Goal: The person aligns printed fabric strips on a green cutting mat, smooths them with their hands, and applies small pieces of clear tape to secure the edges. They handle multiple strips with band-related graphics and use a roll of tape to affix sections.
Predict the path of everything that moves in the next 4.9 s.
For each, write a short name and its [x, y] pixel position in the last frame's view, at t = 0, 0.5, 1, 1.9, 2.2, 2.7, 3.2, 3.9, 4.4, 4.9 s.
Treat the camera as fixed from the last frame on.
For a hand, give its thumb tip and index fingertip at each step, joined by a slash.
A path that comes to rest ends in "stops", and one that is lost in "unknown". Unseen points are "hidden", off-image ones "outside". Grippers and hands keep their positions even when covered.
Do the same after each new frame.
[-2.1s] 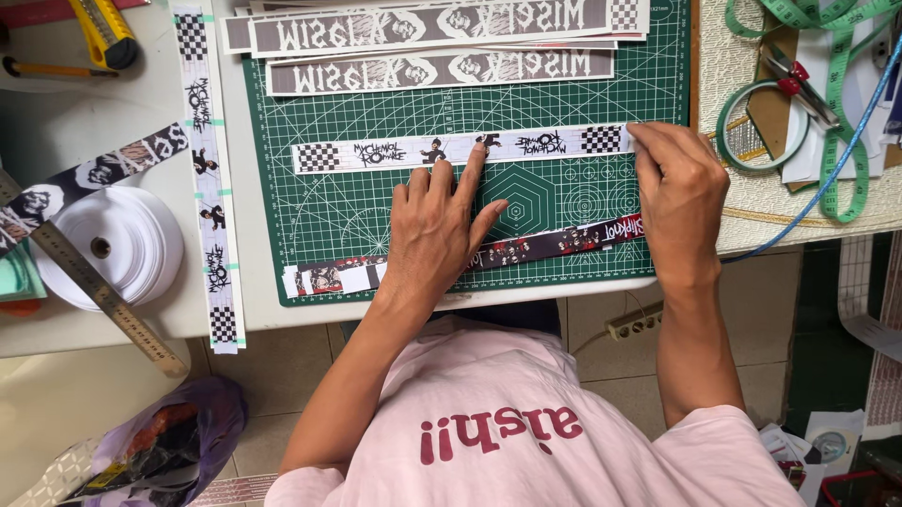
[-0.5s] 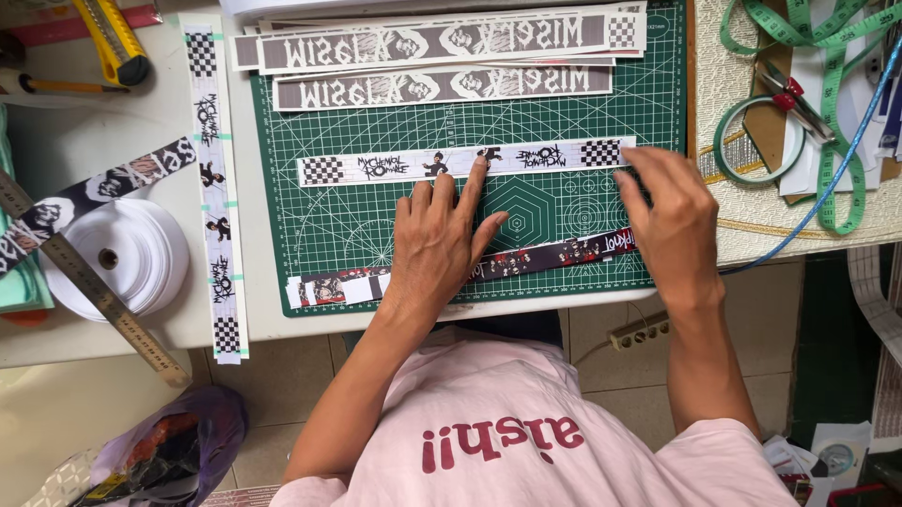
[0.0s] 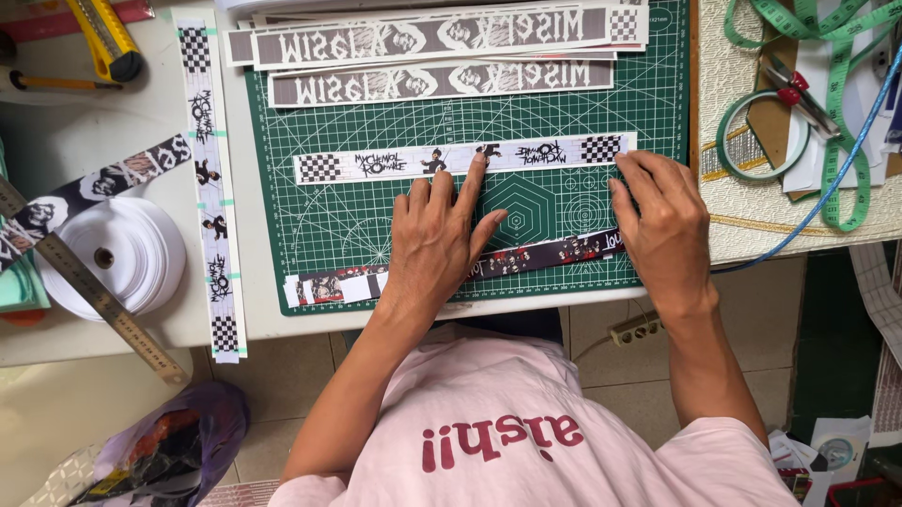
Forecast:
left hand: [503, 216]/[478, 157] [503, 217]/[477, 157] [503, 215]/[479, 155] [503, 217]/[475, 157] [502, 216]/[476, 156] [497, 215]/[474, 159] [363, 207]/[321, 179] [349, 208]/[304, 177] [350, 206]/[305, 170] [353, 205]/[302, 166]
right hand: [613, 184]/[619, 162] [613, 184]/[618, 160] [617, 185]/[622, 159] [623, 185]/[624, 166] [624, 179]/[625, 165] [617, 176]/[622, 161] [653, 179]/[653, 167] [651, 177]/[651, 165] [640, 168]/[647, 159] [636, 173]/[650, 151]

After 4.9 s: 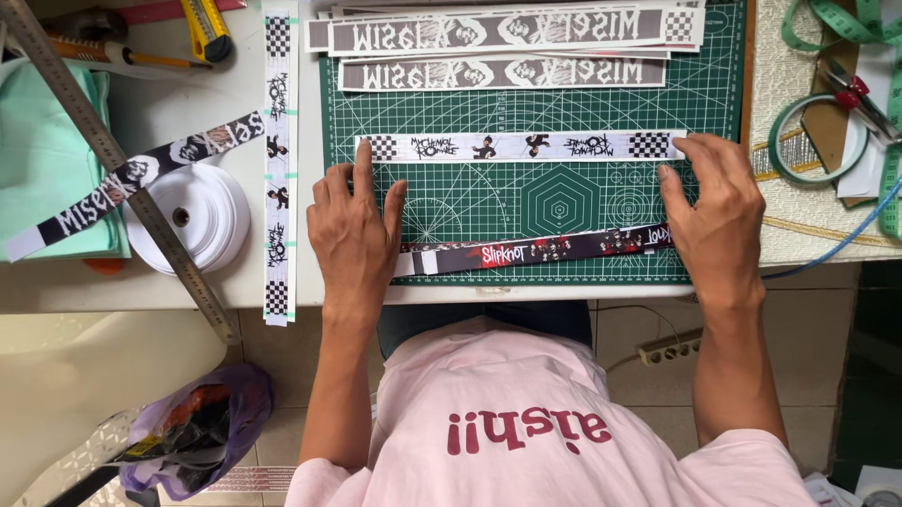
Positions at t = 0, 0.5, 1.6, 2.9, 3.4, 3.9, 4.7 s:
green tape roll: [816, 139] [816, 139] [816, 139] [611, 204] [561, 237] [551, 239] [560, 300]
left hand: [402, 184]/[361, 144] [530, 207]/[502, 165] [532, 229]/[530, 184] [666, 331]/[643, 203] [610, 334]/[585, 245] [589, 327]/[574, 255] [589, 408]/[581, 298]
right hand: [665, 170]/[679, 149] [585, 190]/[590, 163] [594, 185]/[606, 148] [643, 303]/[646, 290] [604, 306]/[612, 264] [579, 303]/[590, 284] [585, 301]/[593, 289]

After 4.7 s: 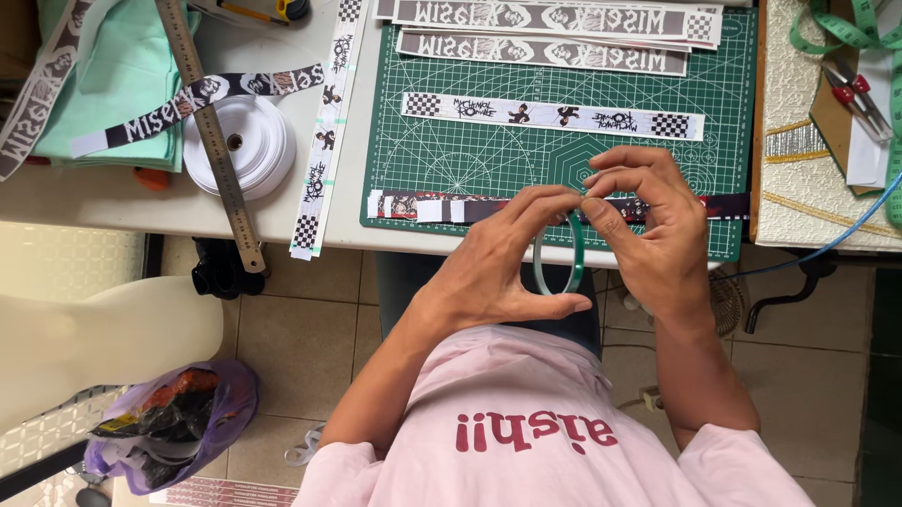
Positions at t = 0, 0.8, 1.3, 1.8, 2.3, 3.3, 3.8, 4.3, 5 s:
green tape roll: [558, 255] [551, 279] [573, 323] [549, 299] [510, 277] [509, 291] stops
red-handled thread snips: [855, 99] [855, 99] [855, 99] [852, 89] [790, 141] [553, 243] [553, 243] [555, 240] [562, 240]
left hand: [583, 310]/[579, 197] [587, 312]/[577, 206] [598, 364]/[604, 262] [566, 336]/[579, 231] [533, 305]/[537, 198] [530, 324]/[546, 215] [530, 322]/[546, 217] [530, 320]/[548, 211] [530, 316]/[541, 198]
right hand: [583, 202]/[590, 193] [574, 219]/[583, 207] [595, 272]/[573, 268] [839, 113]/[875, 75] [801, 145]/[791, 120] [557, 241]/[545, 258] [557, 242]/[544, 256] [555, 241]/[546, 258] [570, 237]/[558, 243]

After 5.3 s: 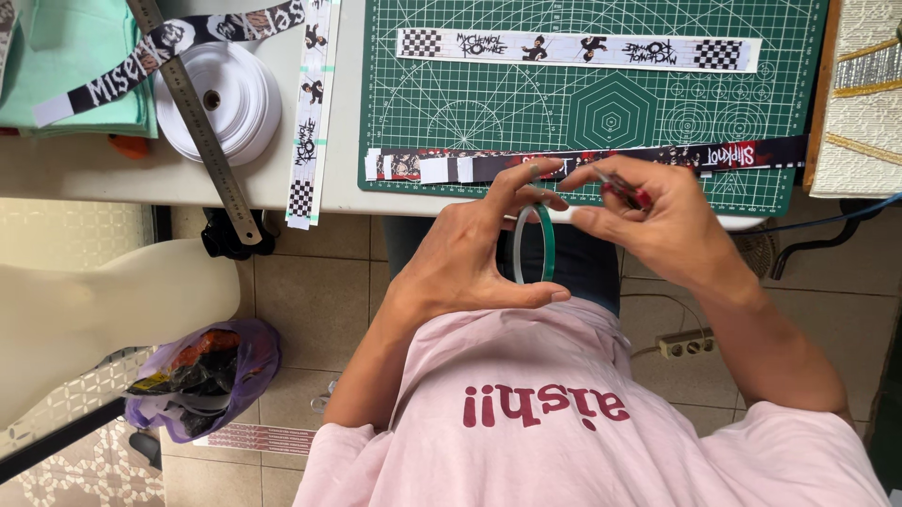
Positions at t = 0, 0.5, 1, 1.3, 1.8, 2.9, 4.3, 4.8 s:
green tape roll: [533, 251] [537, 253] [535, 262] [536, 266] [533, 276] [532, 281] [535, 248] [533, 266]
red-handled thread snips: [624, 192] [616, 194] [633, 179] [634, 181] [612, 173] [570, 233] [627, 205] [637, 194]
left hand: [563, 296]/[551, 158] [569, 304]/[549, 177] [572, 298]/[554, 187] [573, 300]/[556, 184] [560, 308]/[552, 180] [556, 313]/[557, 192] [565, 293]/[545, 189] [562, 294]/[543, 185]
right hand: [576, 221]/[569, 193] [563, 216]/[563, 209] [565, 198]/[571, 191] [562, 199]/[567, 187] [603, 170]/[566, 194] [576, 232]/[562, 236] [568, 209]/[568, 198] [568, 199]/[568, 189]

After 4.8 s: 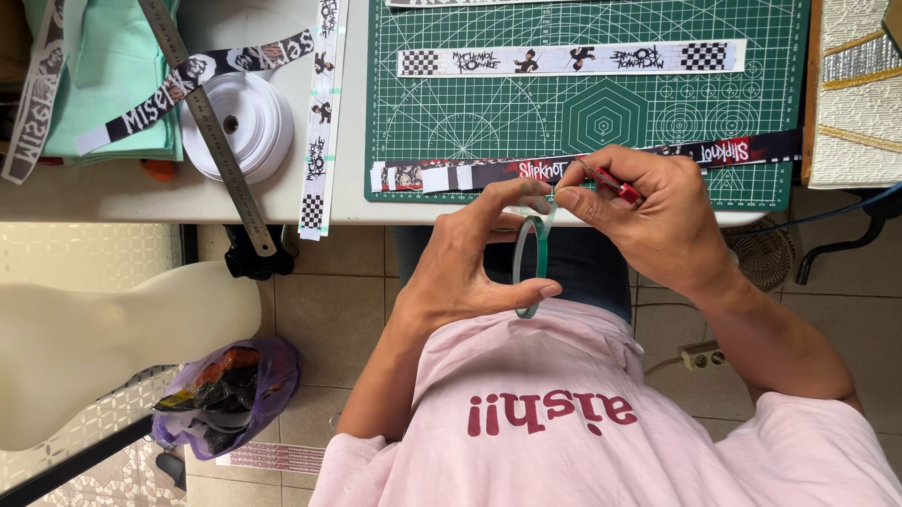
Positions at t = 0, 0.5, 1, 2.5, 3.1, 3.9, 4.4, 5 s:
green tape roll: [530, 265] [532, 268] [538, 282] [534, 277] [533, 275] [523, 218] outside [860, 93]
red-handled thread snips: [617, 187] [611, 185] [605, 176] [570, 237] [567, 232] [576, 272] [863, 136] [886, 165]
left hand: [557, 292]/[539, 185] [555, 298]/[542, 194] [558, 326]/[556, 199] [547, 321]/[544, 196] [547, 322]/[541, 197] [566, 256]/[512, 143] [513, 195]/[461, 130] [517, 191]/[483, 137]
right hand: [564, 199]/[565, 189] [559, 202]/[561, 192] [563, 206]/[559, 211] [572, 238]/[570, 254] [571, 237]/[573, 254] [560, 273]/[567, 250] [888, 115]/outside outside

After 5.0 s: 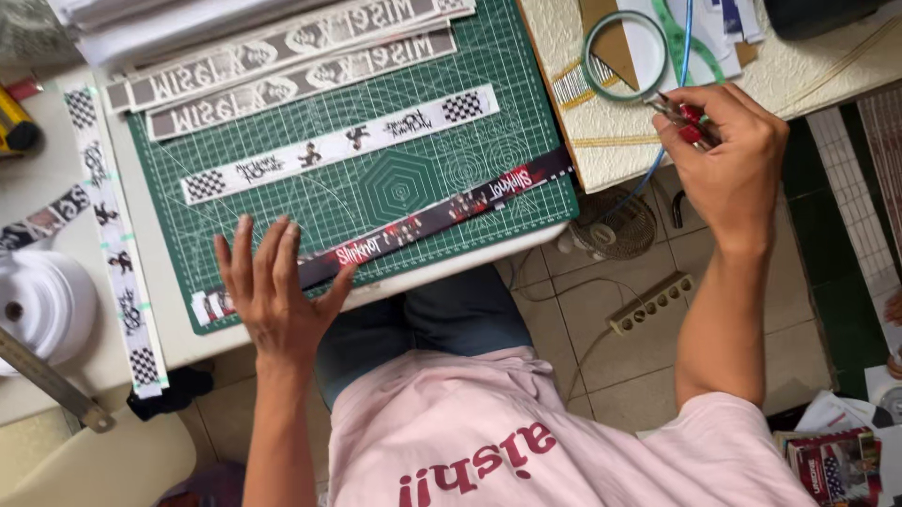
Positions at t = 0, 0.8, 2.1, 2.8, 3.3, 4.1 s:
red-handled thread snips: [685, 121] [615, 141] [643, 139] stops
left hand: [355, 259]/[293, 228] [347, 283]/[285, 251] [329, 294]/[259, 254] [411, 274]/[348, 233] [385, 199]/[329, 157] [339, 212]/[295, 171]
right hand: [665, 120]/[674, 100] [605, 191]/[613, 157] [263, 254]/[268, 227] [703, 176]/[710, 162] [851, 226]/[825, 237] [640, 219]/[633, 211]

